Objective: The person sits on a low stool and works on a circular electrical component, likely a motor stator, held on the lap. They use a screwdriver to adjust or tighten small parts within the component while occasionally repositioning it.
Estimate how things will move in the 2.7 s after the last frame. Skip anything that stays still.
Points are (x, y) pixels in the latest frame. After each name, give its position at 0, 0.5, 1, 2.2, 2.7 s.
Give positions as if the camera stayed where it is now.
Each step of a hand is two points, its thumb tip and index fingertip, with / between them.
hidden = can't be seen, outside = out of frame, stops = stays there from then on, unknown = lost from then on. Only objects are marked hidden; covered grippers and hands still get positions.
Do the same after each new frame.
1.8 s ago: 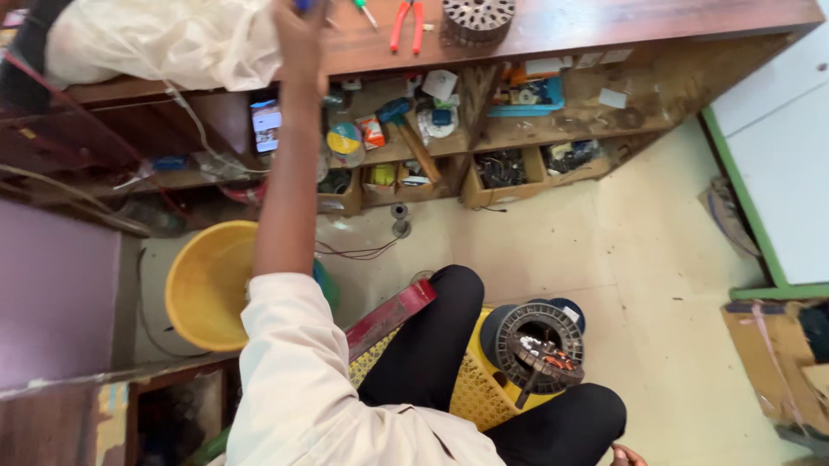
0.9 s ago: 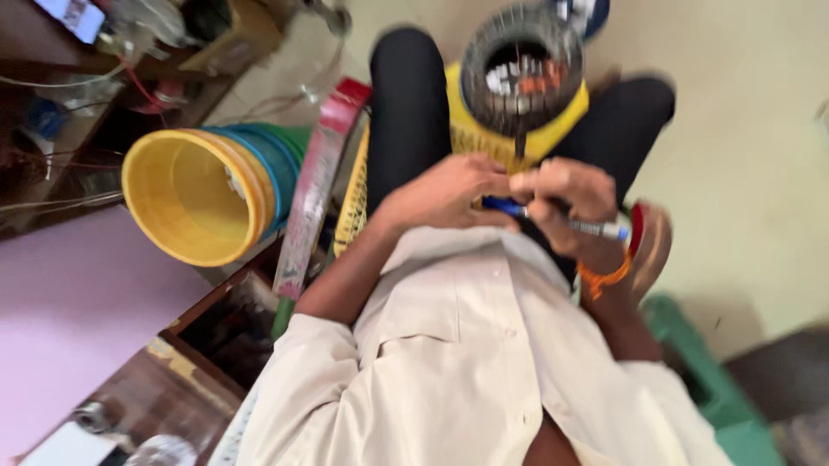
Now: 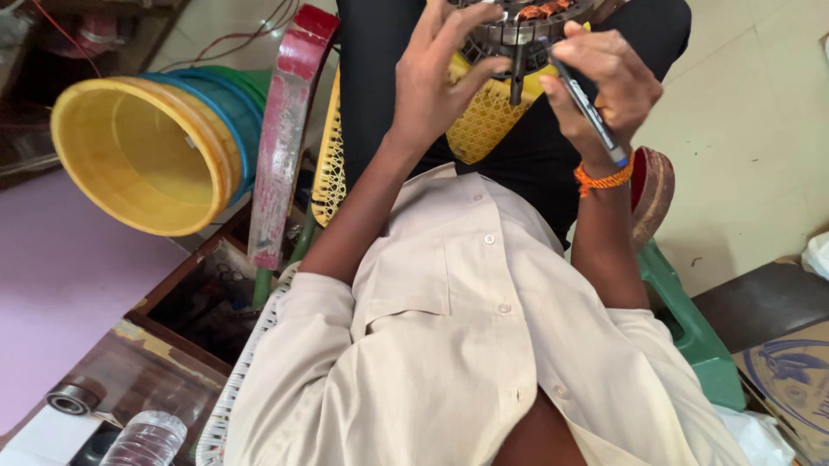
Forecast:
grey marker pen with blue end: (587, 110) (589, 98) (587, 90) (575, 126) (545, 119)
blue marker cap: (389, 73) (492, 63) (505, 61) (497, 72) (501, 92)
left hand: (493, 57)/(486, 18) (523, 55)/(513, 20) (529, 52)/(516, 14) (459, 44)/(487, 8) (485, 62)/(511, 50)
right hand: (545, 76)/(571, 54) (544, 54)/(551, 54) (544, 51)/(549, 44) (539, 117)/(540, 94) (502, 110)/(507, 96)

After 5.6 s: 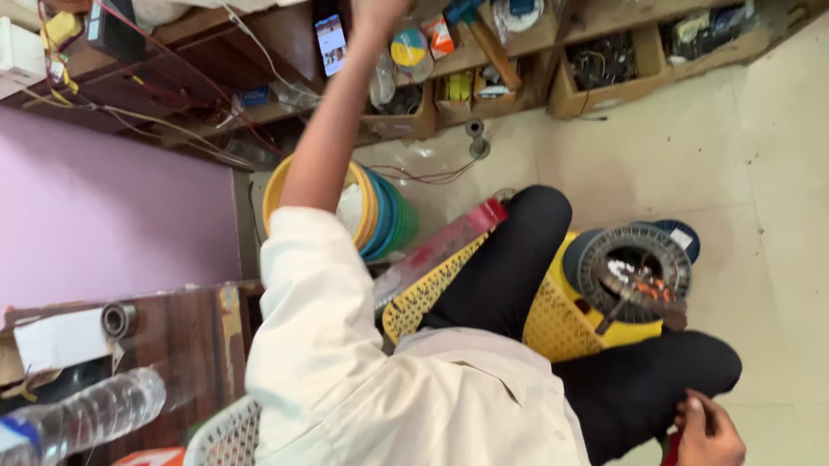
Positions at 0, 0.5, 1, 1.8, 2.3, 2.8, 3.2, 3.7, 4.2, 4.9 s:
green-handled screwdriver: hidden hidden outside (802, 449) (711, 352) (700, 343) (687, 339) (691, 335) (679, 341) (670, 318)
right hand: (694, 390)/(689, 385) (695, 355)/(706, 355) (680, 343)/(706, 337) outside/(809, 454) (713, 353)/(744, 357) (698, 337)/(722, 347) (679, 333)/(703, 340) (660, 315)/(683, 317) (653, 329)/(675, 320) (649, 308)/(669, 308)

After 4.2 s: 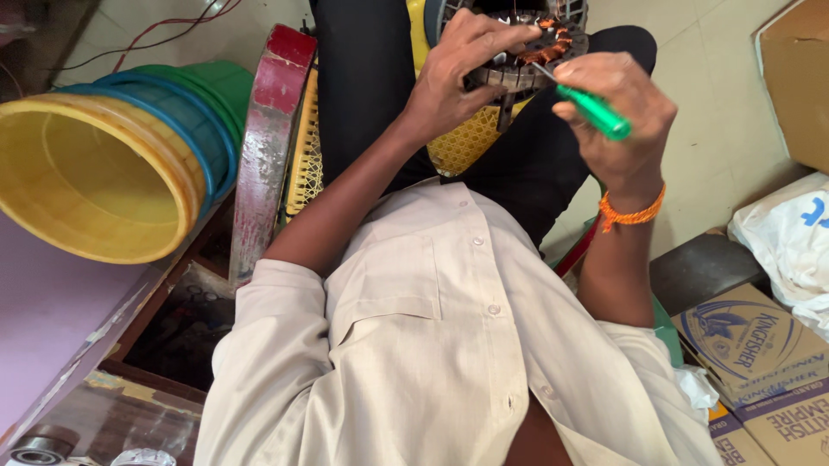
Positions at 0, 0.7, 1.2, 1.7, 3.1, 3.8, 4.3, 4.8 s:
green-handled screwdriver: (583, 101) (565, 77) (675, 48) outside (644, 0) outside outside outside
copper-wound stator with shaft: (521, 50) (519, 49) hidden hidden outside stops
left hand: (507, 85)/(534, 28) (523, 79)/(538, 40) unknown
right hand: (550, 104)/(570, 73) (537, 77)/(559, 62) (663, 52)/(668, 27) outside (630, 18)/outside (634, 3)/outside outside outside

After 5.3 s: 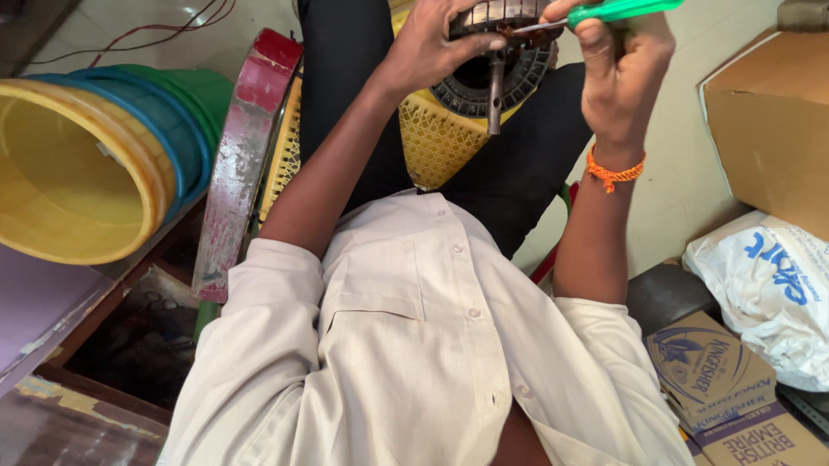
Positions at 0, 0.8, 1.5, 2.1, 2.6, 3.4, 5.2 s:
green-handled screwdriver: (598, 14) (583, 4) (562, 59) (612, 55) (595, 31) (537, 27) (571, 49)
right hand: (590, 21)/(570, 11) (573, 20)/(565, 4) (535, 51)/(542, 28) (593, 55)/(594, 29) (581, 37)/(584, 29) (605, 9)/(578, 12) (555, 52)/(554, 34)

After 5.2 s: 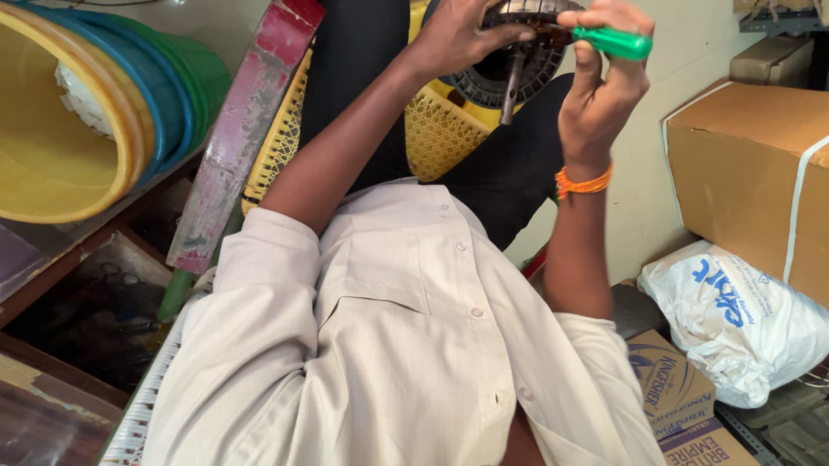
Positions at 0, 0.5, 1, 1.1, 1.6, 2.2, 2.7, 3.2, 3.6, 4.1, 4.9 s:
green-handled screwdriver: (596, 39) (595, 59) (593, 61) (584, 77) (624, 111) (607, 109) (630, 116) (615, 67) (587, 68) (578, 81) (649, 130)
copper-wound stator with shaft: hidden (529, 15) (529, 16) (527, 19) (513, 63) (508, 64) (507, 67) (510, 47) (507, 47) (514, 53) (514, 63)
right hand: (583, 39)/(580, 25) (583, 52)/(578, 35) (572, 61)/(569, 42) (581, 75)/(579, 55) (627, 114)/(620, 95) (614, 111)/(597, 102) (631, 115)/(620, 102) (596, 76)/(593, 57) (566, 69)/(573, 56) (557, 80)/(562, 73) (642, 132)/(644, 112)

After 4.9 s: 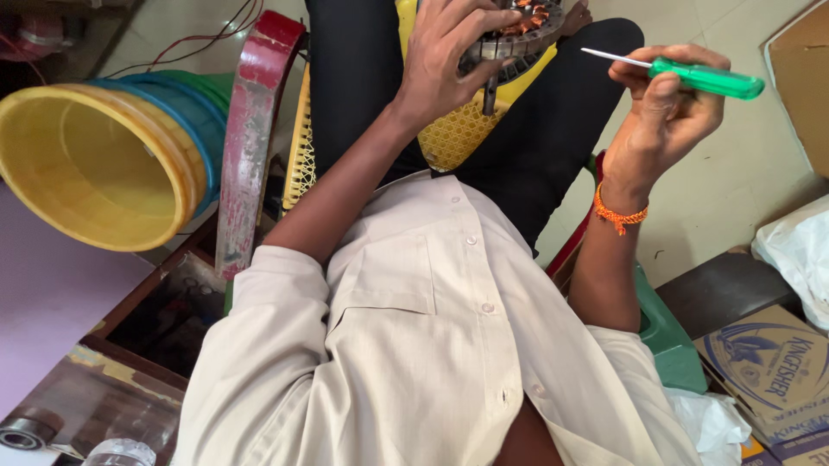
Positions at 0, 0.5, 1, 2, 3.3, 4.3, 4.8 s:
green-handled screwdriver: (674, 71) (580, 47) (592, 38) (562, 73) (604, 8) (580, 51) (657, 82)
left hand: (502, 60)/(512, 14) (503, 61)/(517, 14) (503, 60)/outside (510, 59)/outside (515, 59)/(517, 17) (497, 66)/outside outside
right hand: (661, 76)/(668, 50) (550, 53)/(567, 31) (558, 41)/(577, 25) (529, 66)/(543, 41) (583, 15)/outside (554, 56)/(568, 34) (641, 86)/(653, 69)

